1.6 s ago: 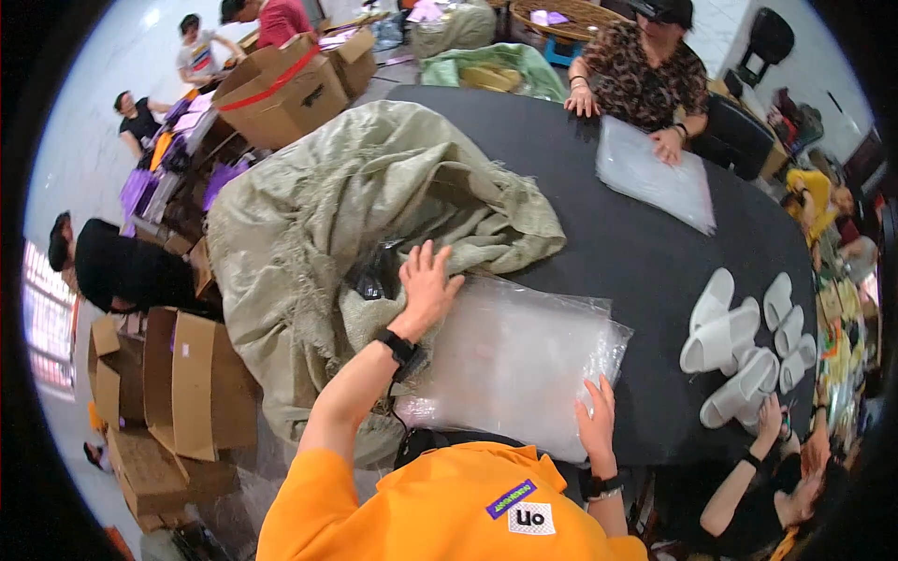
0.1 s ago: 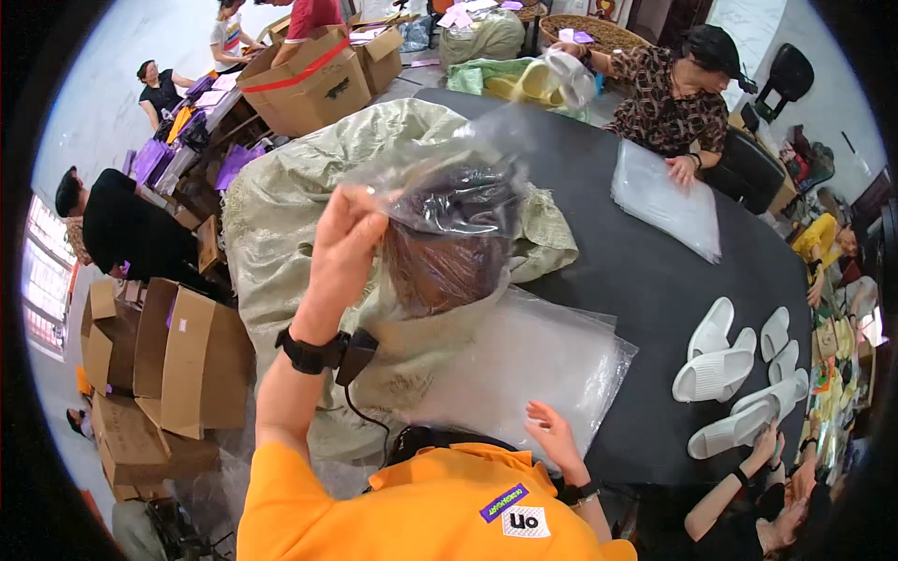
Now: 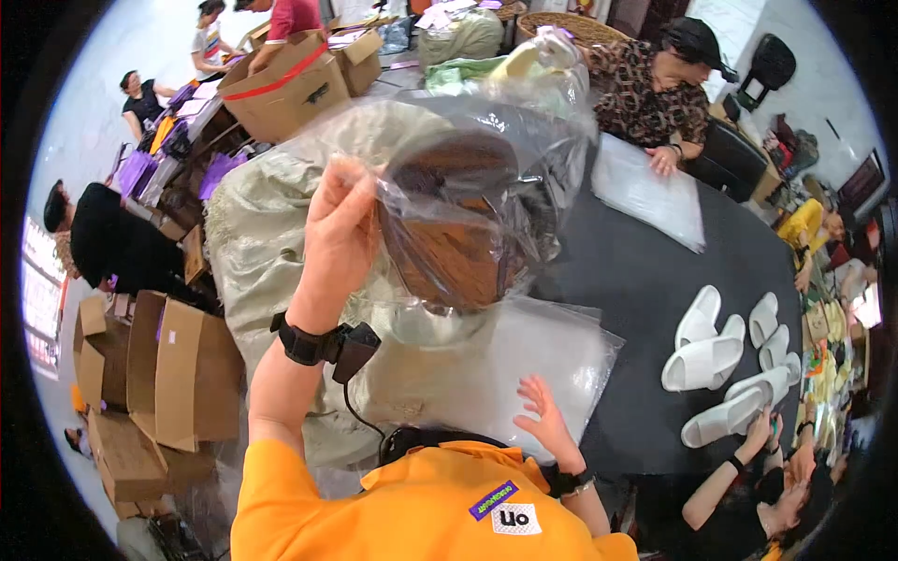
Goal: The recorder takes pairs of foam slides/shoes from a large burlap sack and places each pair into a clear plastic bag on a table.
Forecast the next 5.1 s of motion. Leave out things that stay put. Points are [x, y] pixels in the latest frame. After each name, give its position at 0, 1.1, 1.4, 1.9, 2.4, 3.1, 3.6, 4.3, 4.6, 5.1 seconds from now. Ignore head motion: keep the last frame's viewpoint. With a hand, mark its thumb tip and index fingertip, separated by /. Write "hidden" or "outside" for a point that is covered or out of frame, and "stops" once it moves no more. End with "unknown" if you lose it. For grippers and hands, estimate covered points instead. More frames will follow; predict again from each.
pair of black foam slides: [456, 217] [537, 365] [537, 365] [532, 373] [526, 369] [521, 368] [460, 352] [540, 292] [522, 340] [483, 291]
clear plastic bag: [463, 196] [547, 347] [547, 347] [539, 351] [526, 357] [529, 368] [536, 372] [530, 399] [536, 376] [536, 376]
large green woven sack: [337, 266] [356, 241] [367, 244] stops
left hand: [374, 183]/[368, 181] [344, 312]/[352, 303] [445, 354]/[445, 351] [506, 362]/[519, 353] [522, 374]/[539, 362] [515, 372]/[528, 359] [444, 352]/[459, 344] [501, 292]/[522, 274] [516, 337]/[524, 328] [472, 297]/[481, 289]
right hand: [517, 415]/[530, 380] [596, 398]/[623, 404] [630, 375]/[652, 383] [619, 390]/[623, 378] [590, 420]/[588, 410] [574, 415]/[569, 416] [594, 419]/[589, 424] [522, 418]/[533, 381] [513, 432]/[524, 396] [658, 350]/[632, 331]

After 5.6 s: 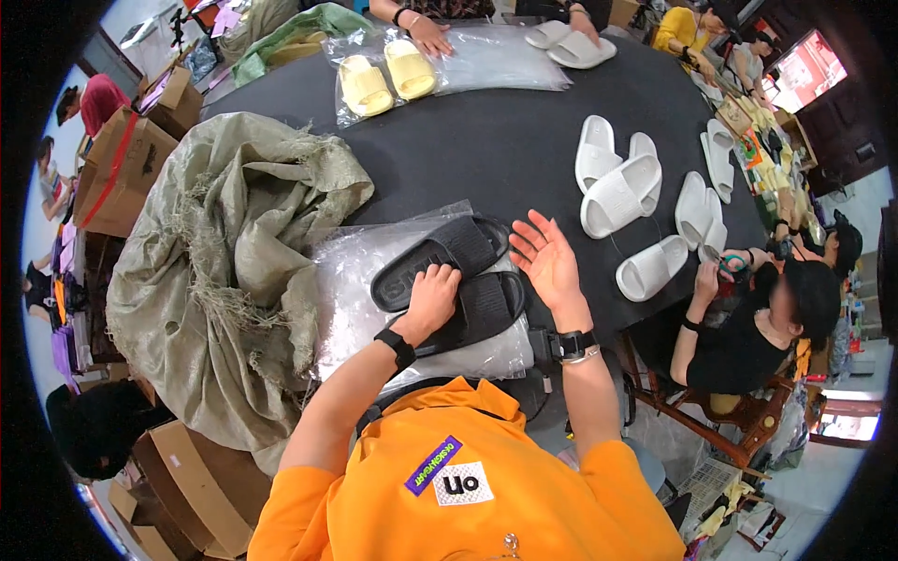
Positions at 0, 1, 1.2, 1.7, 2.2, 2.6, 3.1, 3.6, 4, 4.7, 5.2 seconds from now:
pair of black foam slides: [452, 283] [380, 292] [330, 291] [405, 282] [322, 276] [430, 264] [403, 251] [448, 277] [540, 218] [650, 155] [650, 155]
clear plastic bag: [407, 297] [407, 297] [395, 307] [386, 317] [401, 307] [436, 317] [436, 317] [436, 317] [436, 317] [416, 299] [414, 299]
left hand: [445, 293]/[452, 279] [371, 305]/[372, 293] [311, 306]/[310, 296] [391, 301]/[391, 289] [292, 293]/[289, 280] [411, 274]/[417, 260] [390, 263]/[396, 251] [436, 296]/[449, 279] [423, 285]/[425, 260] [334, 314]/[318, 296] [322, 329]/[312, 309]
right hand: [557, 223]/[530, 214] [483, 282]/[486, 258] [478, 285]/[482, 256] [492, 310]/[484, 297] [504, 327]/[500, 313] [459, 369]/[456, 328] [472, 323]/[488, 283] [509, 292]/[517, 247] [599, 252]/[609, 237] [510, 304]/[529, 269] [498, 336]/[510, 297]

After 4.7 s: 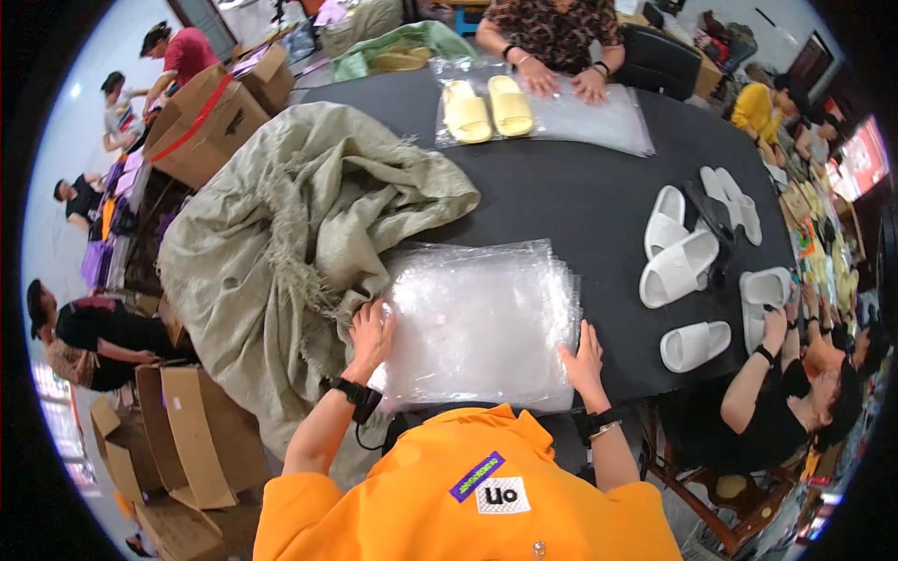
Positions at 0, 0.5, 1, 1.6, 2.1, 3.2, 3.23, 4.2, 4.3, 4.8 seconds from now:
large green woven sack: [297, 252] [297, 252] [297, 252] [297, 252] [297, 252] [320, 217] [304, 225] [312, 218] [311, 215] [310, 228]
left hand: [394, 319]/[382, 299] [379, 330]/[375, 309] [389, 365]/[379, 341] [402, 384]/[402, 365] [409, 393]/[413, 377] [309, 233]/[300, 217] [307, 227]/[297, 209] [307, 228]/[297, 214] [316, 233]/[307, 214] [301, 244]/[292, 230]
right hand: [560, 350]/[585, 321] [541, 378]/[561, 343] [538, 374]/[562, 343] [504, 399]/[520, 358] [499, 402]/[512, 362] [498, 404]/[510, 364] [499, 404]/[511, 365] [499, 406]/[514, 366] stops

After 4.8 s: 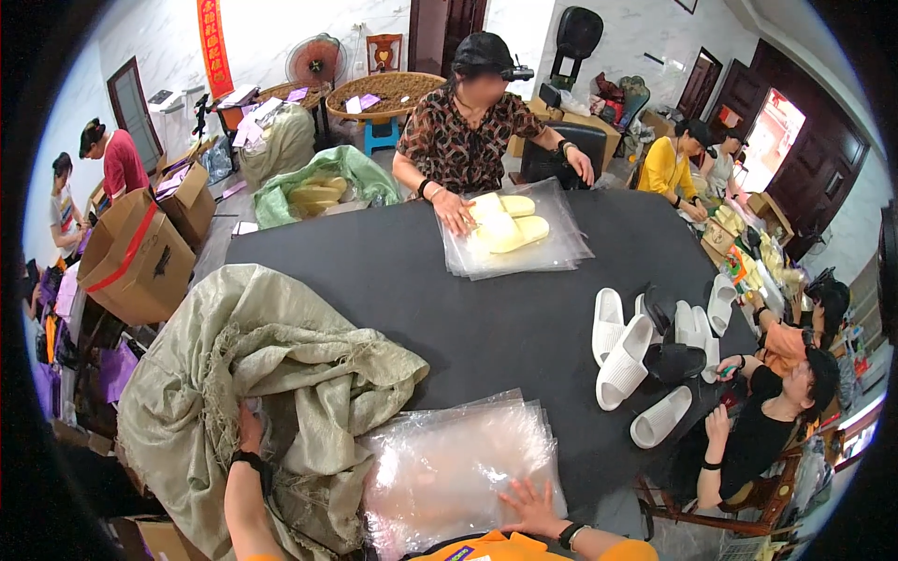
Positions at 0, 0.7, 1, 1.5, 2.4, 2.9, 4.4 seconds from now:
pair of white foam slides: hidden hidden [309, 419] [435, 458] [488, 471] [485, 484] [461, 473]
clear plastic bag: hidden [264, 418] [305, 413] [439, 438] [474, 437] [478, 477] [457, 471]
large green woven sack: [260, 393] [252, 404] [258, 424] stops
left hand: [255, 411]/[242, 396] [259, 383]/[262, 384] [258, 375]/[270, 381] [411, 397]/[404, 393] [461, 426]/[452, 430] [471, 479]/[459, 479] [414, 478]/[407, 455]
right hand: [502, 531]/[502, 497] [513, 529]/[512, 494] [510, 527]/[509, 493] [505, 517]/[503, 480] [584, 454]/[552, 449] [539, 455]/[538, 434] [526, 480]/[524, 460]

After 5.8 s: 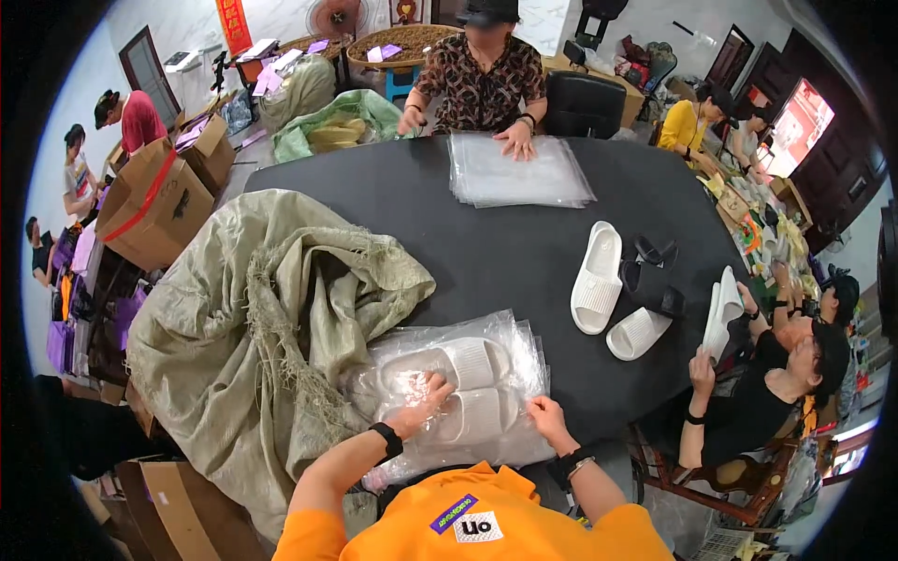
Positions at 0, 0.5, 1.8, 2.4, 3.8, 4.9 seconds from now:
pair of white foam slides: [449, 390] [366, 383] [424, 371] [402, 336] [665, 273] [665, 273]
clear plastic bag: [456, 388] [459, 382] [472, 405] [453, 393] stops
left hand: [448, 405]/[449, 390] [346, 392]/[347, 382] [415, 389]/[418, 373] [407, 337]/[411, 330] [432, 471]/[436, 443] [390, 418]/[395, 405]
right hand: [528, 405]/[529, 405] [557, 392]/[558, 395] [481, 444]/[488, 416] [472, 453]/[474, 414] [482, 456]/[481, 421] [500, 460]/[495, 439]

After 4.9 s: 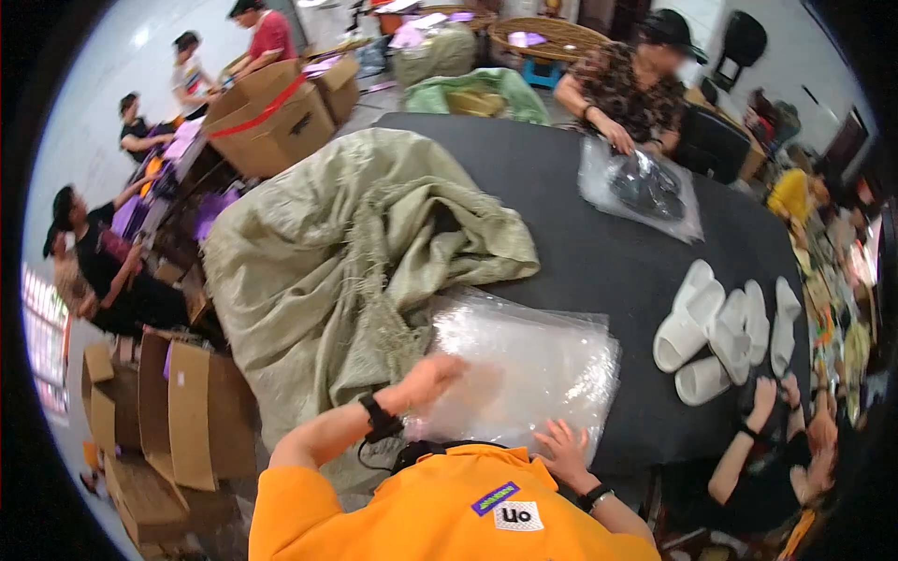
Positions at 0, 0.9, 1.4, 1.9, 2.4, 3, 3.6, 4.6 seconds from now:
yellow foam slides in clear bag: hidden hidden hidden hidden [327, 269] [426, 214] [493, 172] [558, 368]
large green woven sack: [358, 280] [342, 260] [360, 252] [364, 254] [379, 257] [406, 319] stops
left hand: [453, 380]/[462, 369] [342, 291]/[342, 274] [341, 292]/[348, 274] [329, 303]/[329, 291] [320, 279]/[324, 262] [315, 191]/[313, 179] [366, 148]/[357, 135] [492, 334]/[490, 334]
right hand: [534, 456]/[538, 434] [550, 422]/[551, 413] [540, 421]/[542, 412] [539, 420]/[539, 410] [534, 418]/[535, 408] [529, 410]/[533, 390] [520, 406]/[547, 353] [635, 393]/[629, 391]

